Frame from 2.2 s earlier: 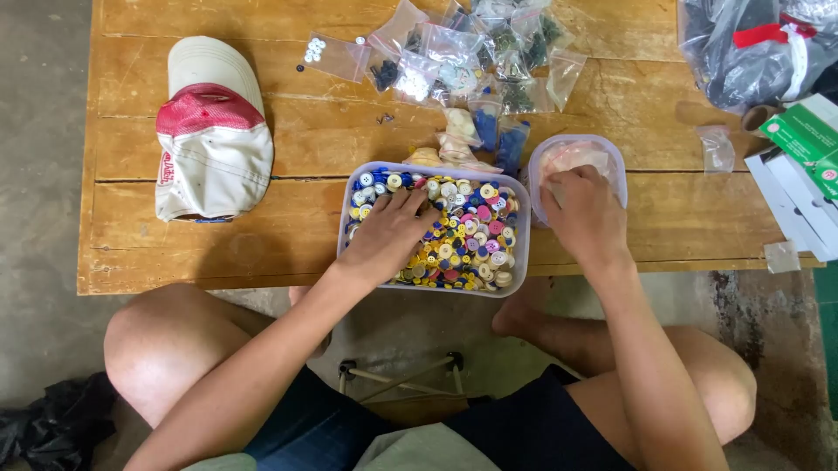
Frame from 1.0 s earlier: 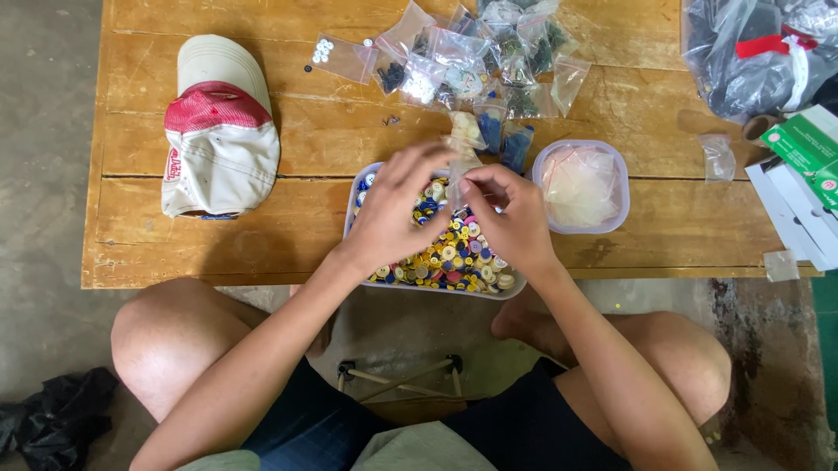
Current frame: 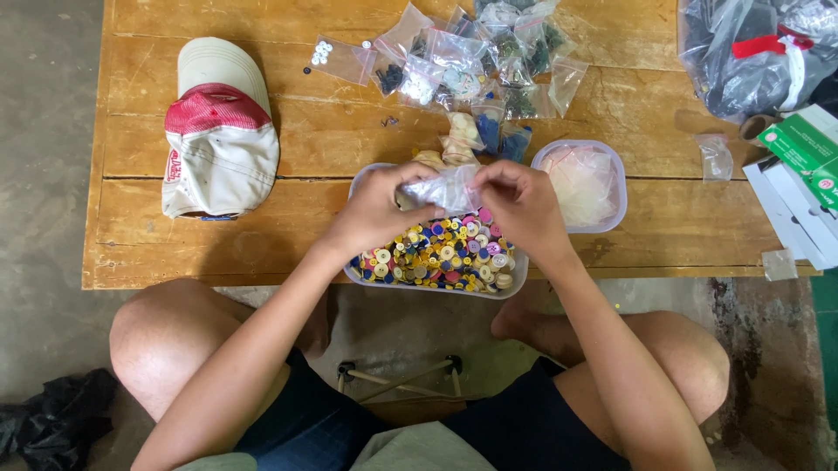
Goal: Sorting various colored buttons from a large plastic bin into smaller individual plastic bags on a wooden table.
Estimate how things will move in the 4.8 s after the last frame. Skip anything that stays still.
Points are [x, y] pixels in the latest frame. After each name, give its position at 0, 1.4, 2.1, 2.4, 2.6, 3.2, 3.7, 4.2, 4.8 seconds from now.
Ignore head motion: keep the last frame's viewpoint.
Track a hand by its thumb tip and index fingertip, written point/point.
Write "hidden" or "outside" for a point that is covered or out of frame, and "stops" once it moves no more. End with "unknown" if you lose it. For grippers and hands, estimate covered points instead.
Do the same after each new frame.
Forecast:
small clear zip bag: [445, 190] [434, 173] [418, 215] [428, 201] [438, 201] [388, 182] [396, 199] [394, 203] [407, 206]
left hand: [441, 215]/[448, 182] [521, 308]/[519, 318] [440, 180]/[442, 176] [455, 203]/[454, 208] [438, 174]/[436, 203] [409, 196]/[406, 181] [410, 204]/[403, 198] [411, 210]/[397, 198] [427, 212]/[411, 209]
right hand: [484, 189]/[471, 183] [473, 178]/[479, 195] [442, 220]/[448, 212] [442, 205]/[432, 177] [441, 206]/[433, 168] [416, 255]/[410, 245] [413, 240]/[414, 234] [444, 229]/[445, 222] [438, 225]/[432, 215]

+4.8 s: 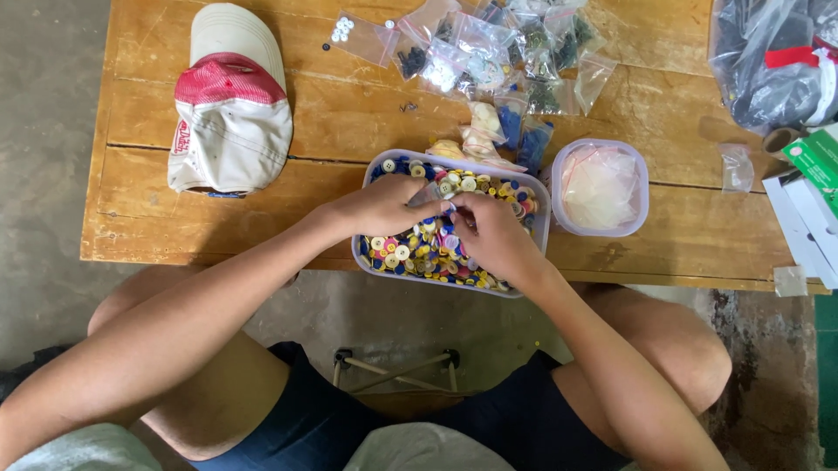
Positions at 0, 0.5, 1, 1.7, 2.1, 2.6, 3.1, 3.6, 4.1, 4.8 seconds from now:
small clear zip bag: [426, 196] [418, 202] [443, 232] [446, 240] [436, 228] [434, 195] [435, 190] [440, 195] [444, 201] [445, 216]
pink buttons: hidden hidden hidden hidden [462, 250] [461, 220] [484, 191] [462, 201] [436, 206] [421, 234]
left hand: [447, 204]/[428, 200] [431, 216]/[429, 195] [432, 237]/[453, 227] [432, 238]/[449, 236] [436, 232]/[443, 231] [454, 211]/[460, 206] [459, 222]/[461, 189] [460, 230]/[467, 191] [470, 225]/[467, 195] [469, 194]/[468, 196]
right hand: [454, 218]/[448, 208] [464, 233]/[463, 223] [467, 245]/[462, 230] [462, 251]/[456, 241] [444, 258]/[448, 246] [460, 230]/[460, 205] [476, 197]/[477, 180] [463, 200]/[456, 197] [468, 195]/[457, 180] [476, 179]/[480, 177]

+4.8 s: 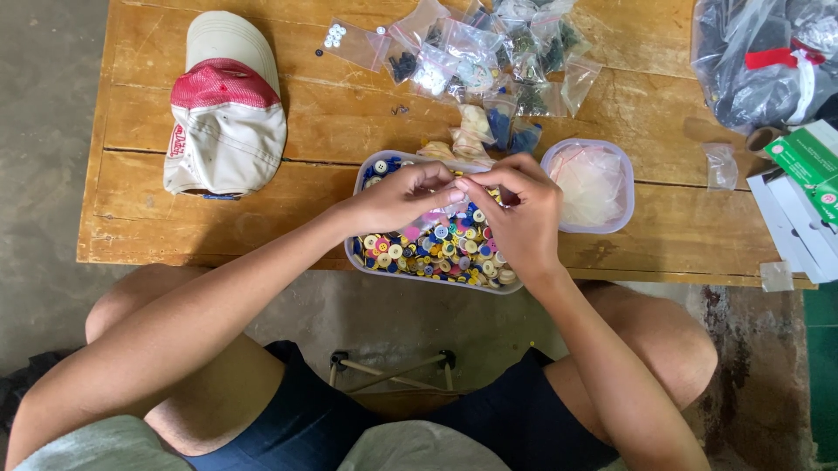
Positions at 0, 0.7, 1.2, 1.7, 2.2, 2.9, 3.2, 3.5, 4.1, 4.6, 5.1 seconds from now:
small clear zip bag: [435, 213] [436, 214] [442, 184] [430, 169] [426, 158] [440, 196] [432, 178] [434, 196] [434, 195] stops
left hand: [457, 192]/[457, 194] [457, 168]/[475, 182] [464, 209]/[472, 157] [453, 194]/[439, 155] [446, 168]/[434, 160] [445, 214]/[445, 180] [442, 197]/[441, 168] [440, 214]/[442, 180] [436, 217]/[438, 181] [435, 215]/[438, 178] [440, 212]/[443, 174]
right hand: [463, 176]/[467, 175] [457, 186]/[453, 178] [461, 185]/[469, 187] [462, 182]/[461, 182] [456, 215]/[462, 207] [471, 211]/[462, 206] [471, 228]/[460, 223] [470, 212]/[464, 215] [474, 187]/[463, 180] [476, 187]/[466, 166] [473, 186]/[464, 170]

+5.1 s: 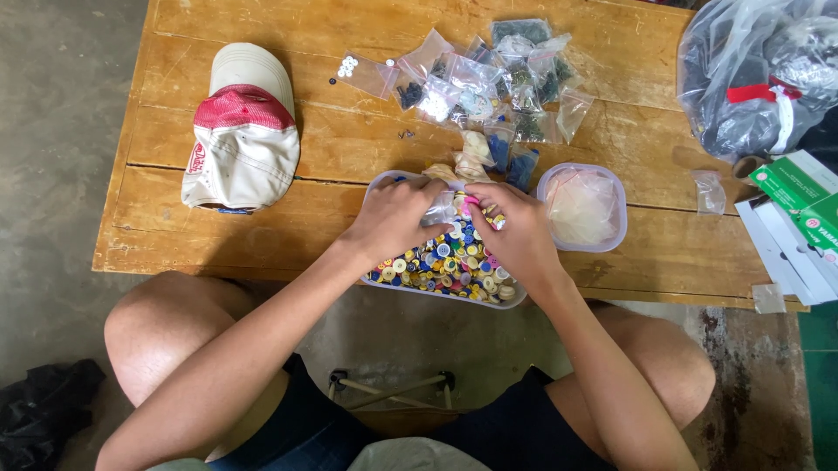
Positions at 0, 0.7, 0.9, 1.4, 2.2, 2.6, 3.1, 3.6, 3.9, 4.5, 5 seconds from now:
small clear zip bag: [441, 208] [439, 181] [430, 173] [424, 176] [426, 181] [425, 182] [434, 200] [437, 198] [431, 181] [437, 198] [433, 197]
pink buttons: hidden hidden hidden hidden [496, 226] [480, 220] [478, 225] [475, 232] [473, 233] [467, 202] [469, 192]
left hand: [443, 229]/[446, 194] [458, 184]/[448, 169] [433, 155]/[443, 170] [445, 179]/[436, 169] [445, 187]/[433, 169] [447, 189]/[435, 171] [452, 210]/[444, 183] [454, 210]/[448, 182] [452, 191]/[442, 173] [464, 207]/[471, 197] [454, 197]/[462, 189]
right hand: [474, 205]/[466, 190] [485, 232]/[483, 218] [488, 261]/[486, 258] [490, 232]/[487, 229] [485, 227]/[487, 222] [477, 221]/[478, 216] [478, 238]/[477, 232] [479, 235]/[477, 226] [478, 238]/[476, 233] [462, 216]/[468, 198] [476, 173]/[472, 173]

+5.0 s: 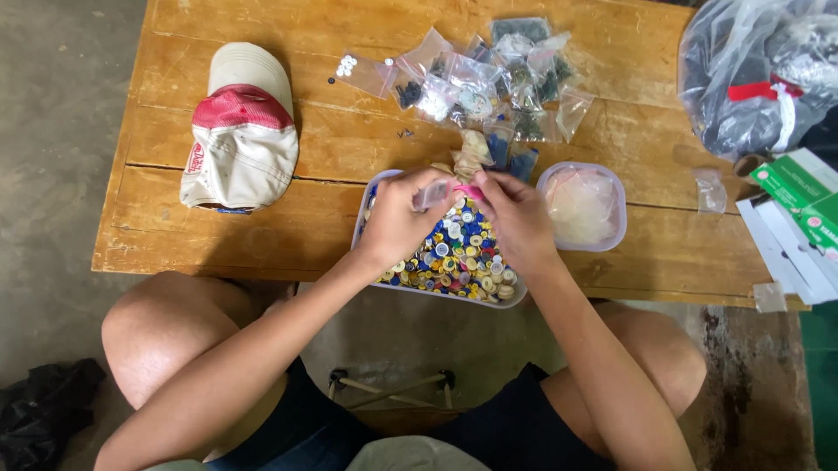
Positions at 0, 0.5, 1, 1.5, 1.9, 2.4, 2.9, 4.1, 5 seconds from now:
small clear zip bag: [431, 196] [434, 200] [434, 203] [427, 190] [400, 210] [396, 240] [390, 231] [393, 252] [406, 208]
pink buttons: hidden hidden hidden hidden hidden hidden [385, 248] [401, 265] [436, 221]
left hand: [452, 196]/[461, 188] [444, 202]/[454, 194] [460, 216]/[458, 203] [457, 202]/[450, 196] [404, 231]/[403, 223] [377, 268]/[389, 247] [383, 247]/[387, 234] [375, 260]/[383, 254] [421, 225]/[426, 210]
right hand: [474, 172]/[471, 172] [461, 198]/[456, 186] [460, 199]/[459, 174] [462, 194]/[444, 184] [443, 205]/[430, 198] [425, 211]/[422, 212] [409, 270]/[388, 269] [405, 273]/[402, 265] [435, 231]/[435, 217]

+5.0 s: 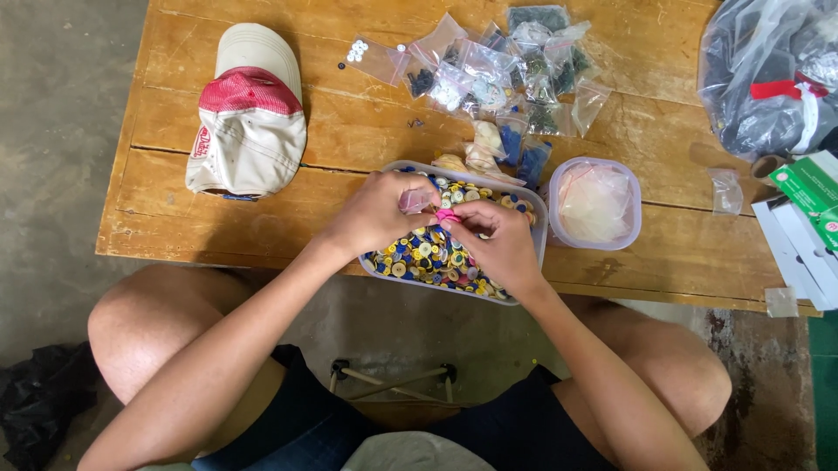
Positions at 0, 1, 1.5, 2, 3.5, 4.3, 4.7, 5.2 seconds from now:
small clear zip bag: [418, 200] [438, 202] [440, 208] [452, 260] [442, 216] [442, 203] [432, 189] [424, 189]
pink buttons: [446, 215] [458, 201] [445, 214] hidden hidden hidden hidden hidden
pink button: hidden hidden hidden hidden [467, 239] [468, 198] hidden hidden
left hand: [433, 218]/[438, 203] [469, 223]/[463, 204] [469, 234]/[455, 223] [458, 277]/[456, 270] [451, 224]/[447, 230] [468, 224]/[466, 205] [458, 197]/[456, 198] [441, 202]/[423, 208]
right hand: [446, 225]/[446, 211] [467, 200]/[450, 189] [459, 210]/[443, 200] [474, 271]/[472, 274] [464, 244]/[465, 237] [475, 202]/[478, 192] [471, 195]/[463, 189] [449, 284]/[450, 273]

